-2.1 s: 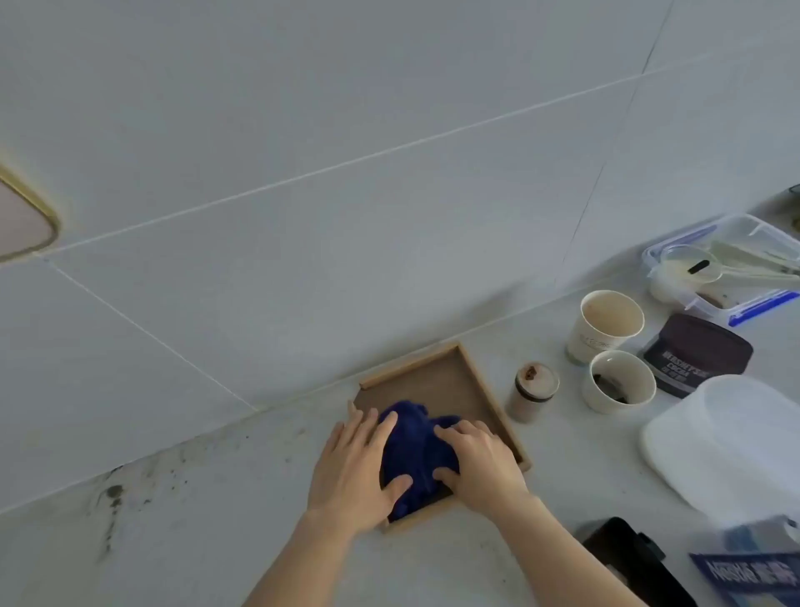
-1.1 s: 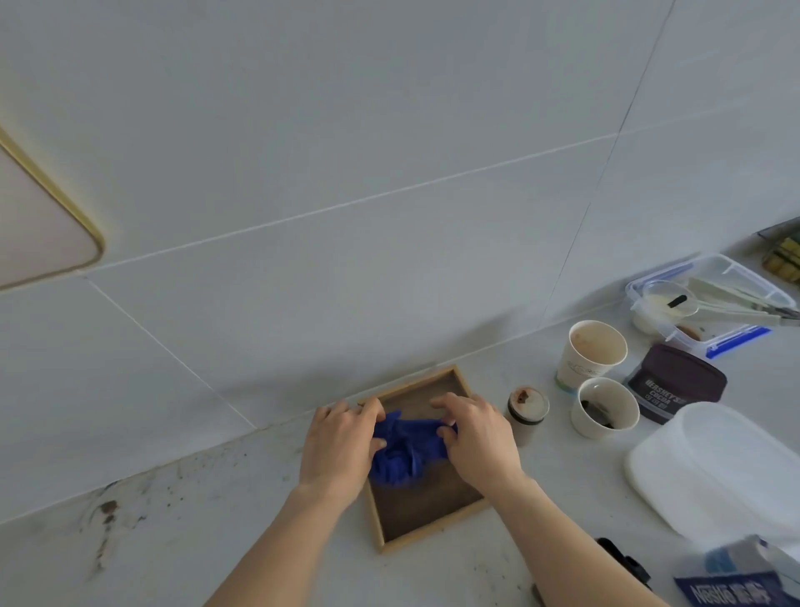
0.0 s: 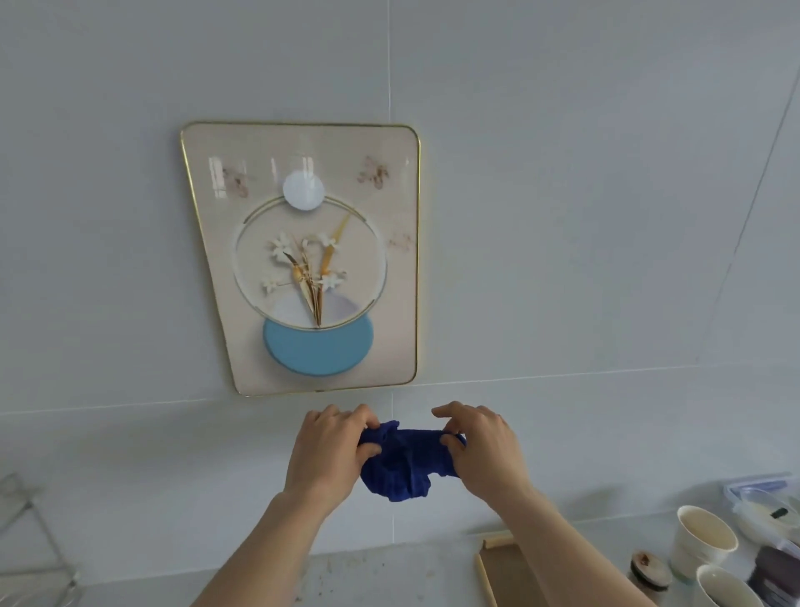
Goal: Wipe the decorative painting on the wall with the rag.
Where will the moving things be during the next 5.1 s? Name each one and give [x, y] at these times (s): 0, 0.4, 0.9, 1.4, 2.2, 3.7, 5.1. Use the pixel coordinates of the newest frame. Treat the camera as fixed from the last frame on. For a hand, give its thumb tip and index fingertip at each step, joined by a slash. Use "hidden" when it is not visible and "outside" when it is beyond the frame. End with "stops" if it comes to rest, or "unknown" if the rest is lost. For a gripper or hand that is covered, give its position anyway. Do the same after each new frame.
dark blue rag: [406, 458] [351, 414] [364, 368] [386, 357] [403, 216] [403, 278] [369, 154]
left hand: [379, 434]/[377, 419] [332, 390]/[334, 376] [363, 340]/[349, 340] [378, 336]/[377, 313] [351, 253]/[342, 215] stops
right hand: [454, 430]/[434, 409] [404, 380]/[386, 356] [363, 303]/[369, 310] [387, 316]/[379, 322] [406, 213]/[409, 186] [408, 288]/[396, 267] [346, 157]/[353, 131]

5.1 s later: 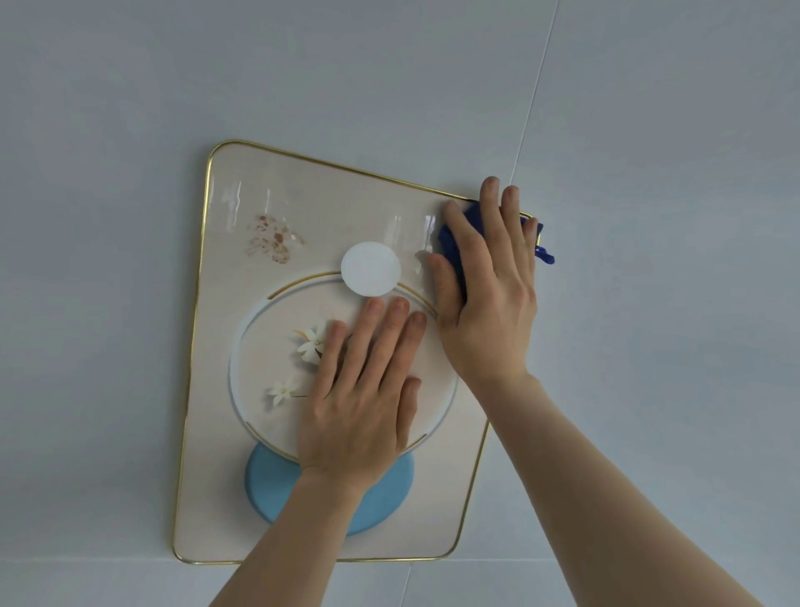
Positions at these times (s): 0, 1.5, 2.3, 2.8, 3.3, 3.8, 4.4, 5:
dark blue rag: [485, 245] [506, 345] [550, 485] [394, 284] [296, 243] [276, 229] [282, 300] [285, 356]
left hand: [408, 370]/[406, 310] [411, 367]/[405, 309] [408, 376]/[407, 308] [237, 288]/[179, 185] [222, 272]/[202, 196] [222, 279]/[206, 202] [220, 280]/[211, 204] [209, 272]/[211, 203]
right hand: [445, 241]/[458, 209] [478, 353]/[479, 320] [546, 439]/[553, 404] [404, 218]/[424, 210] [280, 249]/[302, 198] [256, 243]/[265, 191] [261, 326]/[252, 285] [282, 378]/[262, 348]

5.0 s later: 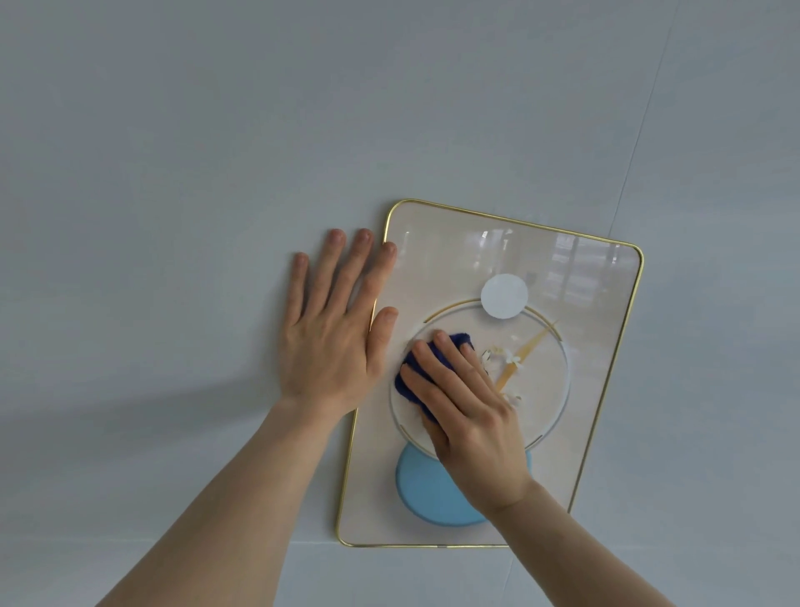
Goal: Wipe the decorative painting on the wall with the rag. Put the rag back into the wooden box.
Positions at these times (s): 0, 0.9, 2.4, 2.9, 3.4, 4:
dark blue rag: [431, 369] outside outside outside outside outside
left hand: [386, 302]/[380, 244] [398, 599]/[389, 543] outside outside outside outside
right hand: [427, 387]/[413, 362] outside/[469, 604] outside outside outside outside

